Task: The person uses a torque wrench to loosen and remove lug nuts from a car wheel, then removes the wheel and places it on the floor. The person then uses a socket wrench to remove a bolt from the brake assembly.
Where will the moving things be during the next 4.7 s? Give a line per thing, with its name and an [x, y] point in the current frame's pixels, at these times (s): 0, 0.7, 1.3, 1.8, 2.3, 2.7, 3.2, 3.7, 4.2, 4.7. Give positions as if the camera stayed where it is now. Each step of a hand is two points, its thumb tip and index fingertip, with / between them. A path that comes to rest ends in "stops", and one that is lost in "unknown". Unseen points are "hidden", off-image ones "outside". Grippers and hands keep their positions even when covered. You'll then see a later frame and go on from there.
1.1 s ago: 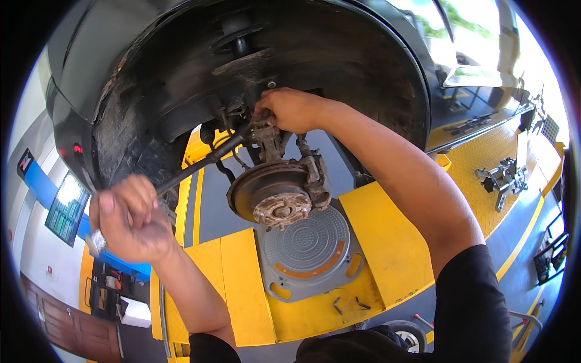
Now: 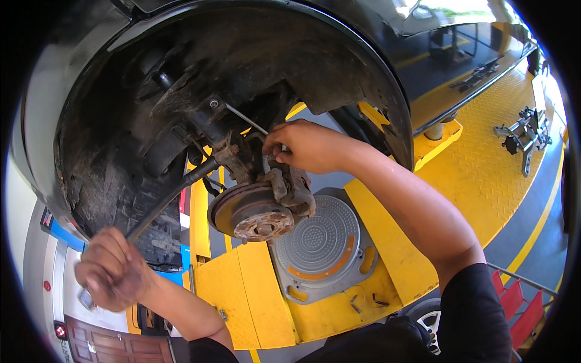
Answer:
long steel breaker bar wrench: [138, 230] [114, 269] outside [211, 360] [203, 337] [184, 337] [189, 342] [245, 304] [259, 293] [260, 289]
black deep impact socket: [205, 169] [157, 202] [248, 362] outside [244, 347] [244, 361] [227, 336] hidden hidden hidden
shiny dark metal socket: hidden [213, 313] [213, 313] [213, 313] [213, 313] [213, 313] [213, 313] [218, 308] [237, 354] outside
left hand: [93, 284]/[112, 284] [71, 339]/[90, 339] outside [174, 344]/[178, 351] [166, 315]/[168, 324] [135, 323]/[137, 330] [154, 311]/[162, 321] [222, 308]/[216, 303] [236, 353]/[233, 346] outside
right hand: [281, 157]/[271, 153] [303, 203]/[285, 191] outside/[266, 353] outside [235, 353]/[247, 348] [240, 354]/[243, 356] [220, 342]/[226, 341] [241, 310]/[254, 310] [253, 297]/[263, 292] [260, 293]/[263, 279]

